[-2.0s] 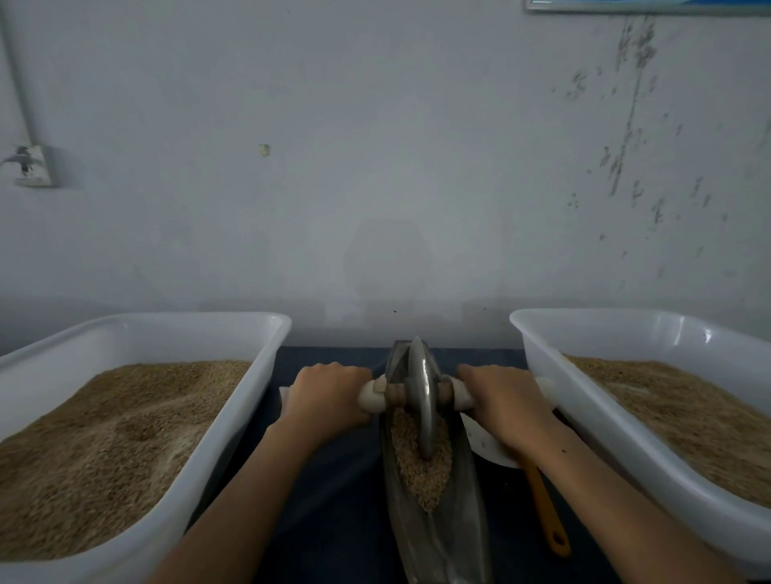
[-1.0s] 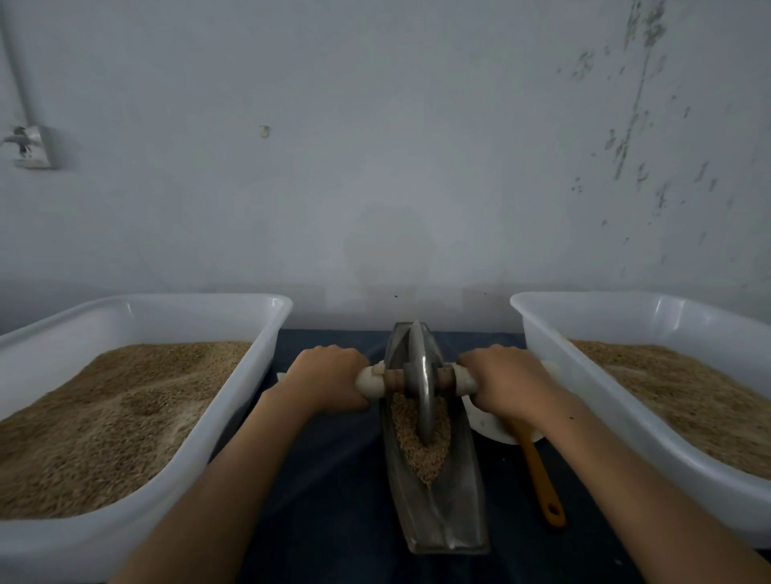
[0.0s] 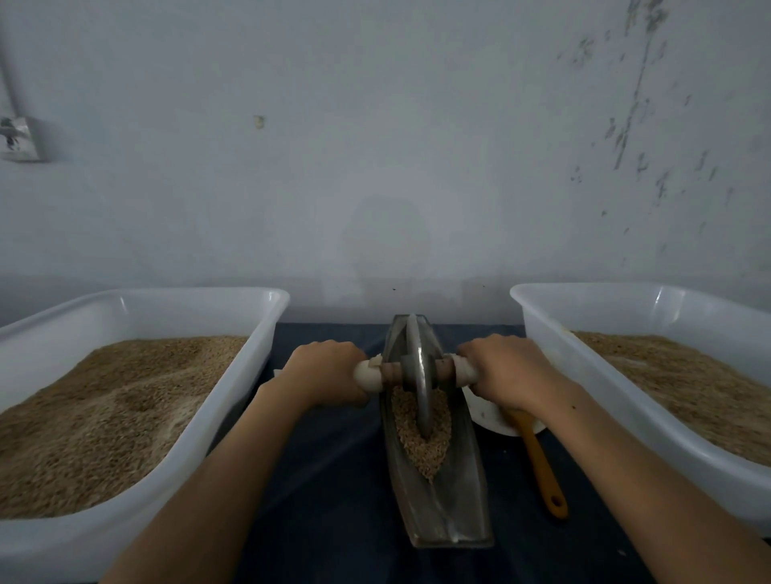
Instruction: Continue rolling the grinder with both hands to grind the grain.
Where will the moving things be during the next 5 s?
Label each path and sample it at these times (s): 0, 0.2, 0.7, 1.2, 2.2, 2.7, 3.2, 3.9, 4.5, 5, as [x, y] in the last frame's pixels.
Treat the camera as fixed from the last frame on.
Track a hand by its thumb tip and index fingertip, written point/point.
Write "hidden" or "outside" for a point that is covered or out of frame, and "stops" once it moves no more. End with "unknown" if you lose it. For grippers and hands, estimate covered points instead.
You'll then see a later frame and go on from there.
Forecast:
left hand: [368, 396]/[364, 378] [374, 368]/[365, 354] [369, 394]/[365, 377] [371, 377]/[364, 364] [363, 410]/[362, 390] [370, 376]/[364, 361] [371, 373]/[363, 359] [367, 387]/[362, 370] [366, 399]/[365, 379] [368, 379]/[362, 365]
right hand: [468, 369]/[459, 367] [469, 360]/[463, 358] [477, 385]/[460, 371] [474, 378]/[465, 372] [476, 380]/[465, 371] [472, 365]/[467, 363] [467, 363]/[464, 363] [472, 369]/[463, 365] [476, 392]/[470, 379] [474, 372]/[466, 370]

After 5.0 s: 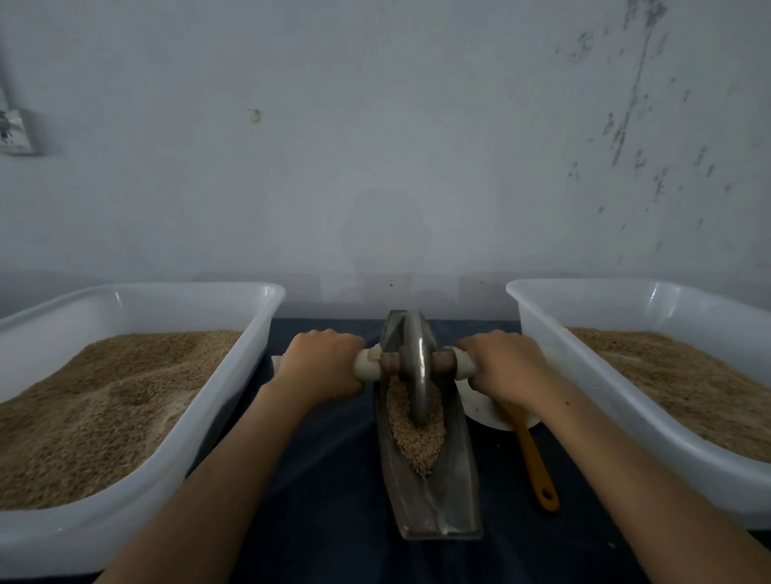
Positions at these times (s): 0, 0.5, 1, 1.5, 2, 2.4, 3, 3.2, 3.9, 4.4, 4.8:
left hand: [363, 373]/[357, 359] [365, 369]/[357, 357] [361, 394]/[360, 375] [361, 386]/[357, 370] [362, 380]/[356, 369] [356, 401]/[356, 380] [362, 379]/[356, 361] [357, 400]/[355, 378] [352, 403]/[351, 383] [364, 373]/[356, 359] [356, 400]/[355, 375]
right hand: [469, 367]/[460, 365] [465, 359]/[461, 360] [474, 385]/[467, 376] [468, 368]/[459, 364] [467, 364]/[458, 363] [473, 376]/[459, 366] [468, 366]/[460, 366] [475, 384]/[465, 371] [472, 377]/[459, 368] [464, 361]/[462, 364] [477, 395]/[468, 380]

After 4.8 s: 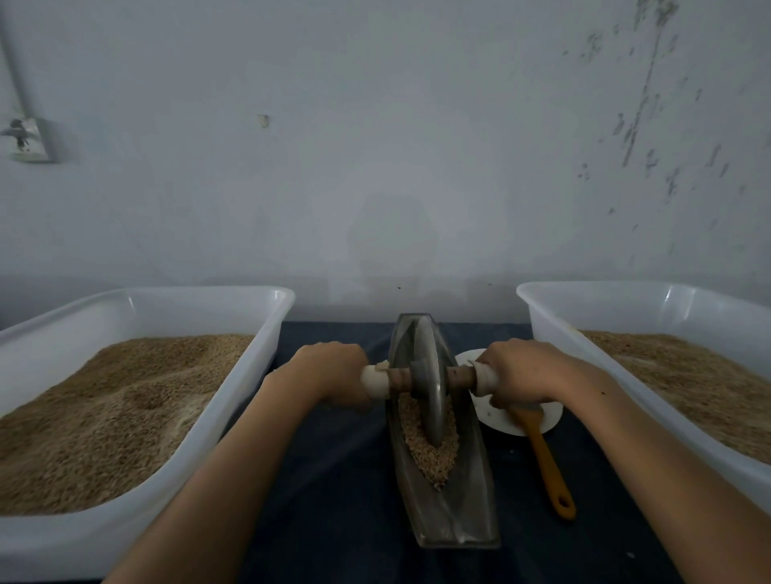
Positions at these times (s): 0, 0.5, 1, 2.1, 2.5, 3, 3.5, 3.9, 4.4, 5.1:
left hand: [367, 404]/[365, 380] [369, 389]/[363, 374] [371, 389]/[365, 373] [367, 401]/[366, 381] [372, 380]/[366, 369] [370, 405]/[366, 381] [370, 396]/[366, 375] [371, 395]/[367, 375] [368, 400]/[366, 376] [368, 393]/[364, 371]
right hand: [489, 400]/[479, 385] [478, 363]/[471, 364] [477, 365]/[472, 367] [484, 373]/[472, 369] [477, 360]/[472, 363] [487, 388]/[478, 377] [478, 368]/[469, 366] [479, 375]/[470, 371] [482, 383]/[472, 373] [480, 375]/[471, 370]

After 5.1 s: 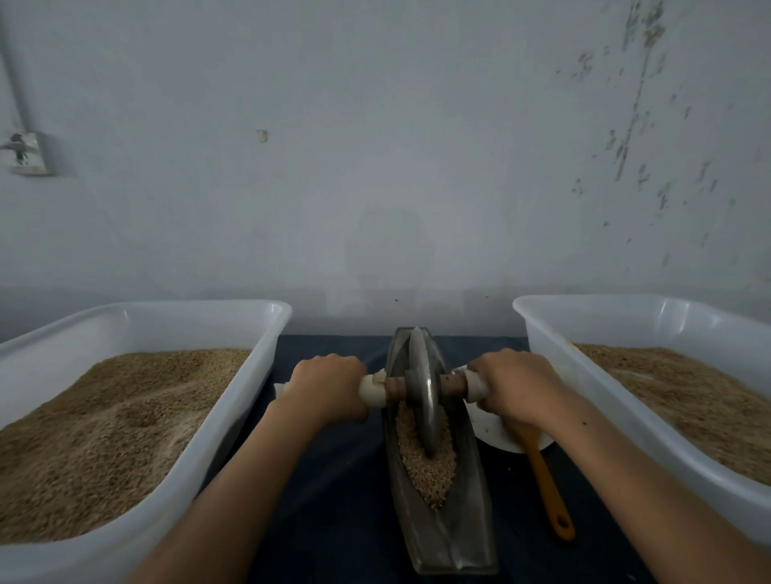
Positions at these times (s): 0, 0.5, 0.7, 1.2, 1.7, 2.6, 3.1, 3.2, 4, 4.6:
left hand: [365, 409]/[361, 387] [366, 403]/[364, 387] [366, 403]/[362, 389] [365, 413]/[363, 395] [367, 413]/[365, 393] [364, 427]/[360, 416] [369, 399]/[363, 385] [370, 409]/[365, 389] [366, 424]/[360, 409] [370, 410]/[366, 391]
right hand: [477, 390]/[468, 385] [476, 384]/[472, 384] [474, 381]/[469, 383] [483, 392]/[472, 387] [487, 418]/[478, 404] [482, 402]/[474, 392] [481, 411]/[477, 398] [489, 426]/[484, 410] [482, 416]/[479, 399] [477, 407]/[473, 396]

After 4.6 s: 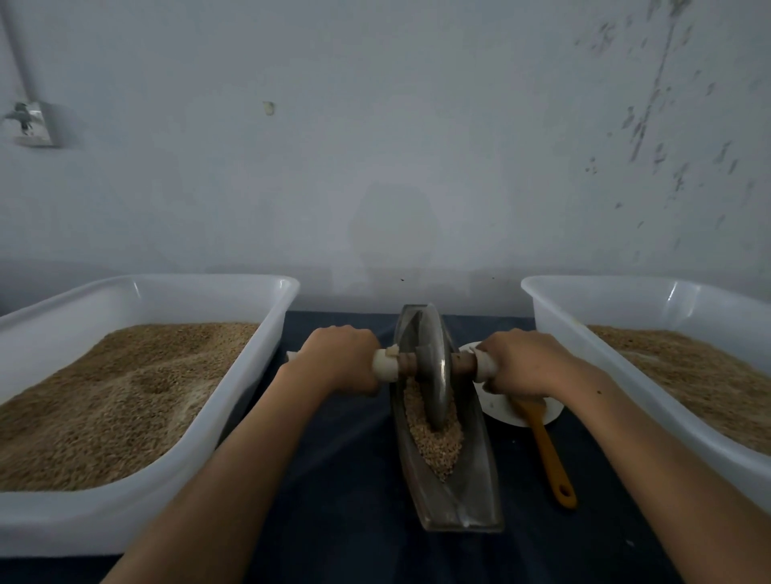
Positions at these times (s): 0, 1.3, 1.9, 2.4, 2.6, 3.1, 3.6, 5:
left hand: [377, 383]/[373, 365] [377, 382]/[372, 366] [374, 382]/[373, 367] [374, 392]/[374, 372] [377, 378]/[374, 365] [371, 398]/[372, 380] [378, 370]/[374, 355] [378, 369]/[374, 355]
right hand: [482, 383]/[479, 372] [478, 357]/[476, 358] [481, 381]/[482, 373] [490, 399]/[489, 382] [485, 392]/[484, 377] [492, 396]/[489, 384] [483, 365]/[475, 363] [482, 362]/[475, 360]

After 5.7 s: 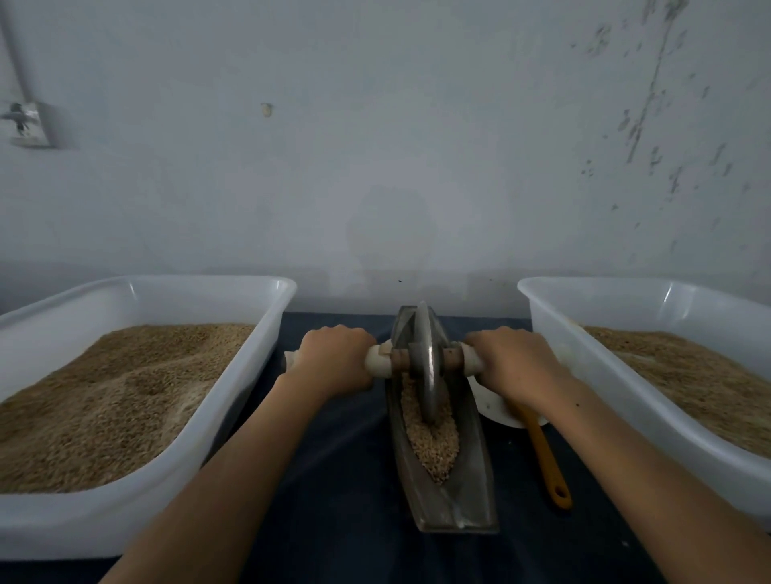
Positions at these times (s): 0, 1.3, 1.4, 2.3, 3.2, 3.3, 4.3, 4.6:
metal grinding wheel with two handles: [426, 360] [432, 367] [429, 362] [430, 359] [435, 369] [437, 372] [431, 364] [429, 363]
left hand: [371, 373]/[368, 360] [370, 383]/[367, 366] [370, 376]/[366, 362] [373, 373]/[367, 356] [369, 388]/[367, 367] [371, 392]/[369, 370] [372, 377]/[366, 363] [368, 381]/[364, 362]
right hand: [476, 358]/[471, 358] [475, 388]/[473, 375] [470, 367]/[470, 364] [472, 362]/[472, 363] [483, 396]/[482, 381] [487, 401]/[483, 384] [478, 376]/[476, 371] [475, 369]/[472, 366]

